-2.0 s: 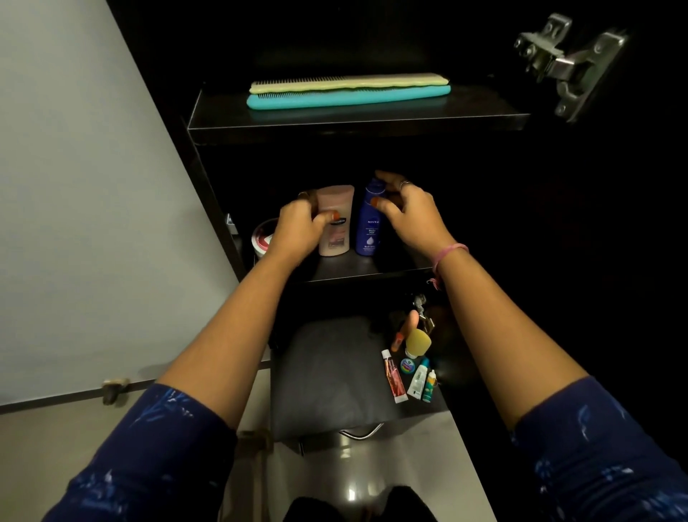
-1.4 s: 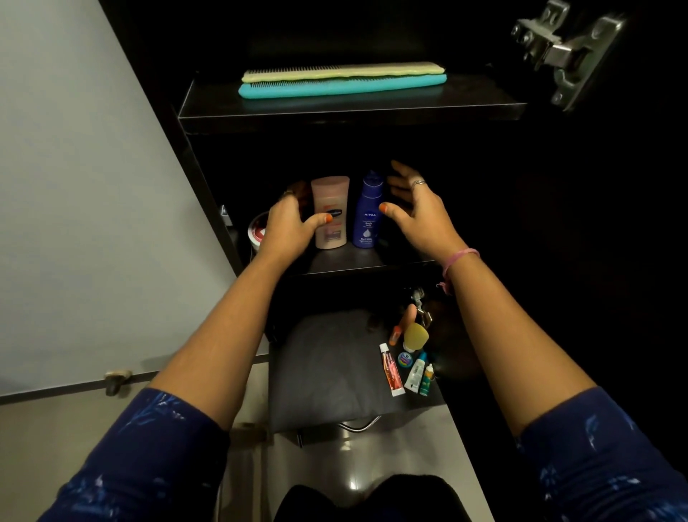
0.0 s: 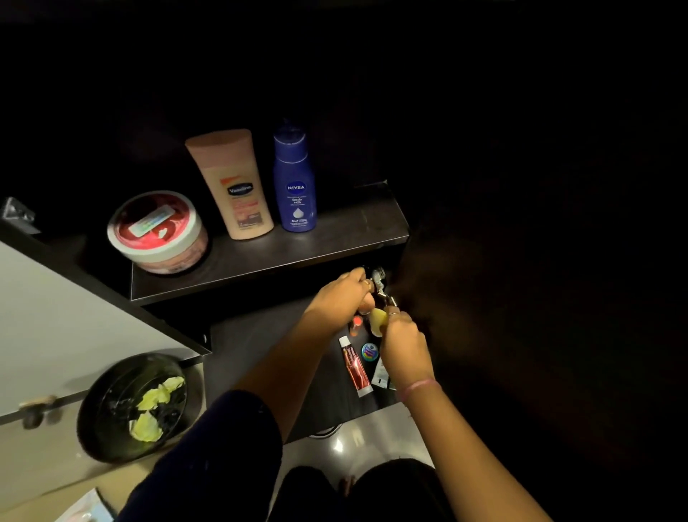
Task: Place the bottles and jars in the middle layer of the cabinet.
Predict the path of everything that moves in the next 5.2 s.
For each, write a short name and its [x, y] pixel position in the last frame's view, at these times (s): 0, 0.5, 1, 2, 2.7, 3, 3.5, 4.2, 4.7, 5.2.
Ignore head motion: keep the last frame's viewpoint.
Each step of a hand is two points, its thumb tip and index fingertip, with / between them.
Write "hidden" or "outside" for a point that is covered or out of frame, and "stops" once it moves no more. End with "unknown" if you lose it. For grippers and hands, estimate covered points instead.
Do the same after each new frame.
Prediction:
peach cosmetic tube: [367, 302] hidden hidden hidden [346, 195] stops
yellow tube with white cap: [378, 321] [401, 271] [387, 174] [383, 182] stops
orange lip balm stick: [356, 325] [356, 325] [356, 325] [356, 325] [356, 325] [355, 322] [345, 304] outside outside outside
small round blue jar: [370, 351] [370, 351] [370, 351] [370, 351] [370, 351] [366, 345] [372, 319] outside outside outside
left hand: [369, 297]/[369, 294] [363, 262]/[362, 237] [364, 149]/[353, 137] [376, 171]/[350, 126] [359, 330]/[345, 306] [353, 331]/[351, 315] [351, 316]/[350, 302] outside unknown
right hand: [386, 320]/[387, 315] [406, 253]/[409, 253] [394, 173]/[401, 167] [422, 242]/[428, 205] [382, 359]/[377, 339] [372, 348]/[370, 344] [372, 328]/[376, 312] outside outside outside

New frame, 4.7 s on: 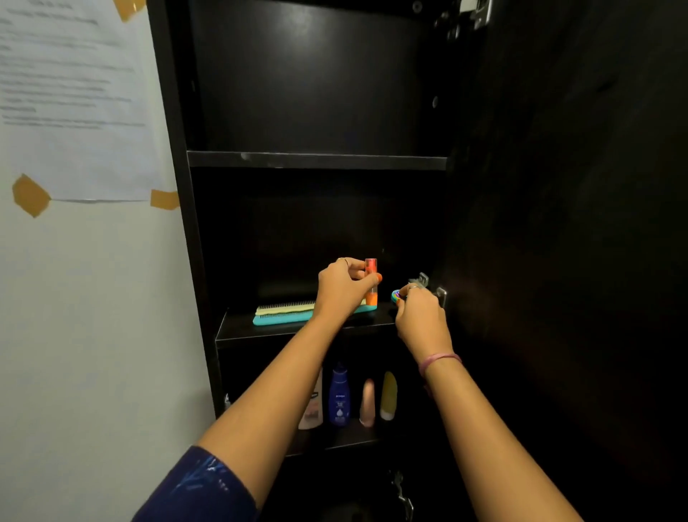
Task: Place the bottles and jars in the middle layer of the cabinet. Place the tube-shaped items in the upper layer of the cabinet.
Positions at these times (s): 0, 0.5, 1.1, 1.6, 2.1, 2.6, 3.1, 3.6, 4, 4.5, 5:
orange lip balm stick: [372, 281] [383, 298] [389, 305] stops
red tube with white cap: outside outside outside outside outside outside [344, 489] [296, 315] [282, 120] [277, 146] [280, 149]
white tube with teal cap: outside outside outside outside outside outside [390, 475] [363, 306] [357, 116] [324, 150] [330, 149]
small green and orange tube: outside outside outside outside outside outside [408, 475] [381, 315] [384, 118] [345, 132] [385, 123]
left hand: [380, 274]/[367, 265] [391, 290]/[376, 286] [382, 325]/[382, 327] outside outside outside [339, 488]/[351, 477] [307, 327]/[309, 299] [288, 126]/[285, 100] [267, 145]/[273, 139] [263, 146]/[271, 152]
right hand: [404, 300]/[401, 294] [409, 302]/[408, 299] [415, 398]/[410, 387] outside outside outside [387, 484]/[384, 470] [362, 321]/[366, 298] [370, 127]/[372, 101] [336, 146]/[341, 130] [377, 135]/[389, 120]

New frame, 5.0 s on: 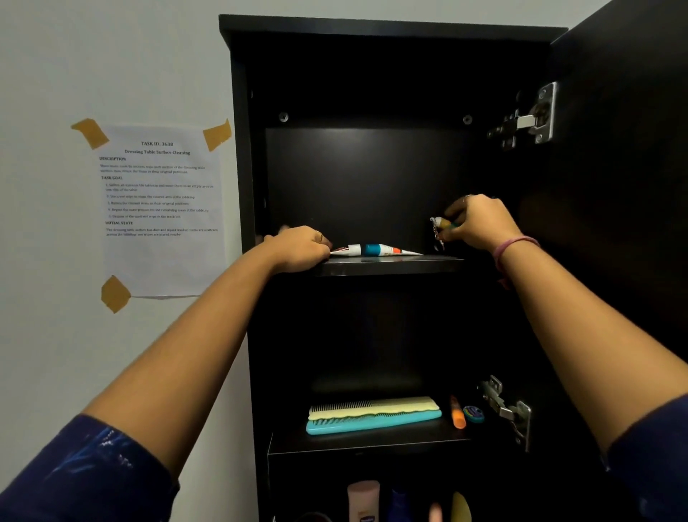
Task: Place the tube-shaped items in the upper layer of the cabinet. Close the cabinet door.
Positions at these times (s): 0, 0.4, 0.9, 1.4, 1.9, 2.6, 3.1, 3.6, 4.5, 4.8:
small green and orange tube: [444, 225] [433, 243] [443, 251] [443, 251] [443, 251] [443, 251] [443, 251] [443, 251] hidden hidden
black mirrored cabinet door: [623, 291] [623, 291] [623, 291] [623, 291] [623, 291] [623, 291] outside outside [359, 502] [355, 474]
left hand: [324, 250]/[330, 252] [326, 247]/[329, 249] [324, 235]/[326, 219] [270, 325]/[273, 293] [162, 461]/[185, 410] outside outside outside outside outside
right hand: [435, 234]/[446, 218] [428, 243]/[438, 238] [462, 220]/[457, 208] [468, 280]/[469, 262] [476, 443]/[492, 405] unknown

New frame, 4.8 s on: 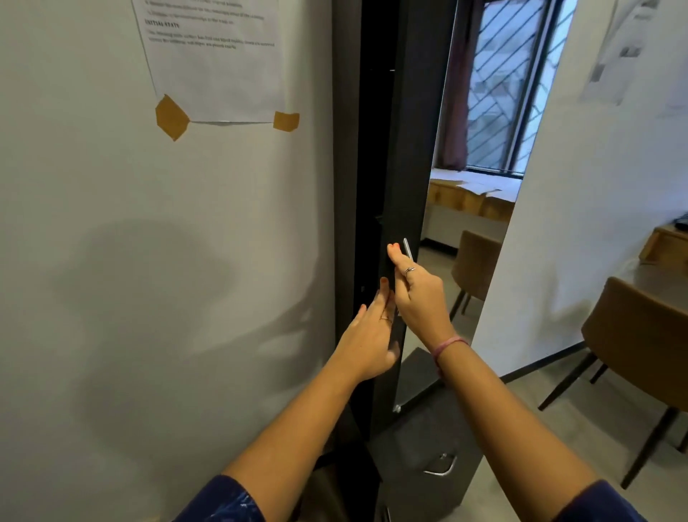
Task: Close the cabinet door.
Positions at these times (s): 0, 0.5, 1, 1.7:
black mirrored cabinet door: [464, 210] [456, 197] [447, 195] [448, 197]
left hand: [399, 340]/[396, 284] [377, 318]/[374, 266] [369, 310]/[369, 263] [336, 307]/[334, 261]
right hand: [395, 271]/[393, 243] [371, 265]/[366, 229] [361, 260]/[361, 224] [363, 268]/[361, 227]

